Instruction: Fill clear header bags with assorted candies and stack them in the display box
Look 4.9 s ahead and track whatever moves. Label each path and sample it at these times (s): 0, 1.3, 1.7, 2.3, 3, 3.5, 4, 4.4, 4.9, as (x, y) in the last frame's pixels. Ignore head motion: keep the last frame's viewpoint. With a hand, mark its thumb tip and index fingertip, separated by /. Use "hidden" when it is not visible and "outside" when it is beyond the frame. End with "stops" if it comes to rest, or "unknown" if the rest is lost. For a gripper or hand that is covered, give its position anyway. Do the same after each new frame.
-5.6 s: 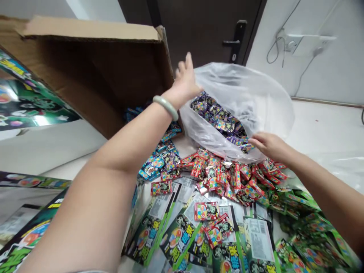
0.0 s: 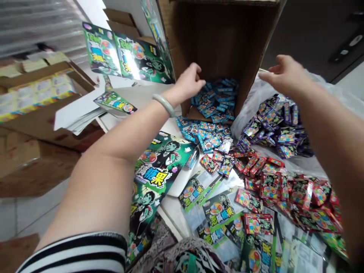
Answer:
bunch of blue candy packets: (216, 102) (213, 104) (212, 110) (218, 125) (227, 137) stops
lidded candy display box: (162, 171) (162, 171) (162, 171) (162, 171) (155, 171) (173, 156) (177, 152) stops
clear printed header bag: (300, 272) (300, 272) (300, 272) (300, 272) (300, 272) (300, 272) (300, 272) (300, 272) (296, 265)
right hand: (258, 76)/(279, 57) (220, 104)/(231, 100) (221, 98)/(233, 97) (226, 119)/(231, 108) (204, 171)/(198, 156) (191, 133)/(193, 140) unknown

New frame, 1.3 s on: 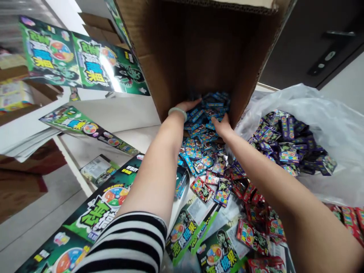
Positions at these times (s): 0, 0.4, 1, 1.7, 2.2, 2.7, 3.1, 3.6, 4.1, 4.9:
bunch of blue candy packets: (204, 118) (203, 123) (211, 143) (223, 156) stops
lidded candy display box: (117, 201) (117, 201) (117, 201) (136, 206) (160, 183) (164, 176) (162, 180) stops
right hand: (212, 118)/(224, 112) (213, 110)/(225, 108) (221, 138)/(225, 124) (199, 213)/(189, 191) (179, 158)/(182, 163) unknown

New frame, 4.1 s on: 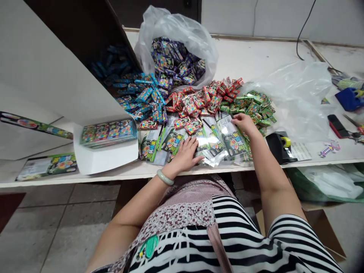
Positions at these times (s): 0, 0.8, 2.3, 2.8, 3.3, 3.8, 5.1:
clear printed header bag: (232, 136) (194, 143) (200, 160) (206, 171) (204, 180) (205, 182) (192, 162)
left hand: (202, 157)/(200, 142) (188, 142)/(177, 136) (192, 152)/(189, 138) (197, 167)/(196, 146) (195, 162)/(196, 159) (202, 163)/(198, 163) (186, 143)/(183, 141)
right hand: (231, 121)/(232, 119) (214, 134)/(208, 122) (208, 163)/(208, 160) (213, 161)/(215, 147) (211, 159)/(213, 154) (208, 161)/(211, 160) (245, 141)/(249, 135)

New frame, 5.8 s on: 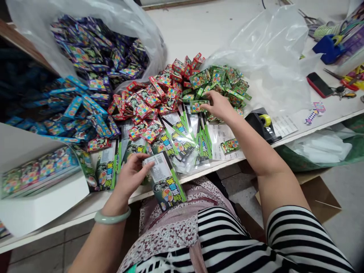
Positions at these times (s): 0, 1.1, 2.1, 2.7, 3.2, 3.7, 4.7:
clear printed header bag: (165, 180) (162, 189) (152, 213) (155, 209) (139, 181) (147, 170) (139, 171)
green candy packet: (199, 106) (197, 107) (197, 107) (197, 107) (197, 106) (188, 122) (172, 150)
left hand: (153, 163)/(147, 158) (146, 175)/(143, 169) (142, 188)/(147, 185) (144, 190)/(146, 182) (98, 175)/(95, 175) (113, 174)/(105, 173) (149, 185)/(135, 156)
right hand: (203, 107)/(205, 98) (220, 127)/(220, 128) (135, 193)/(148, 183) (161, 173)/(161, 173) (199, 110)/(200, 103) (190, 123)/(191, 115) (179, 162)/(162, 143)

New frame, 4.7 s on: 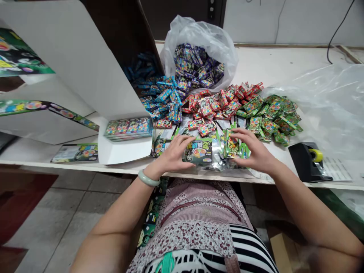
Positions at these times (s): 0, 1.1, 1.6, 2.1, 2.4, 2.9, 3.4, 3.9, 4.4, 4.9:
clear printed header bag: (195, 151) (198, 159) (197, 158) (185, 151) (183, 152) (187, 152) (190, 161) (188, 159) (184, 151) (173, 148)
green candy packet: (231, 143) (222, 161) hidden hidden hidden hidden hidden hidden hidden hidden
red candy packet: (207, 128) (207, 128) (207, 128) (205, 126) (216, 143) (218, 145) (211, 159) (204, 153) hidden hidden
left hand: (195, 166)/(197, 139) (194, 172)/(197, 144) (195, 173)/(194, 144) (186, 171)/(181, 143) (182, 168)/(176, 141) (186, 171)/(182, 143) (187, 179)/(188, 149) (187, 176)/(185, 147) (184, 169)/(175, 141) (174, 163)/(163, 136)
right hand: (231, 156)/(227, 135) (227, 172)/(214, 156) (212, 163)/(207, 148) (207, 128)/(211, 119) (215, 144)/(212, 139) (218, 157)/(211, 140) (215, 169)/(202, 157) (205, 168)/(199, 145) (204, 94)/(206, 92) (208, 82)/(210, 86)

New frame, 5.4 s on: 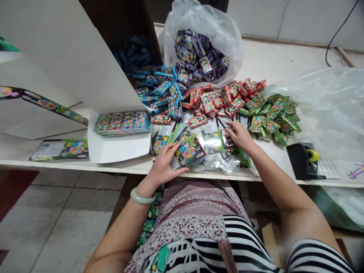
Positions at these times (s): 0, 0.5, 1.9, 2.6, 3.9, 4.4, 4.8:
clear printed header bag: (188, 152) (191, 152) (189, 155) (162, 155) (187, 155) (198, 168) (203, 169)
purple candy packet: (227, 136) (229, 138) (206, 143) hidden hidden hidden hidden
blue candy packet: hidden hidden (169, 113) (168, 114) (217, 145) (223, 170) (225, 168)
left hand: (187, 167)/(180, 142) (191, 168)/(186, 142) (191, 176)/(181, 145) (168, 173)/(150, 145) (187, 175)/(180, 147) (192, 186)/(192, 155) (199, 189)/(198, 156)
right hand: (223, 132)/(223, 126) (231, 149)/(228, 142) (207, 141)/(202, 134) (176, 109)/(183, 108) (217, 153)/(219, 138) (227, 178)/(214, 163) (221, 180)/(207, 155)

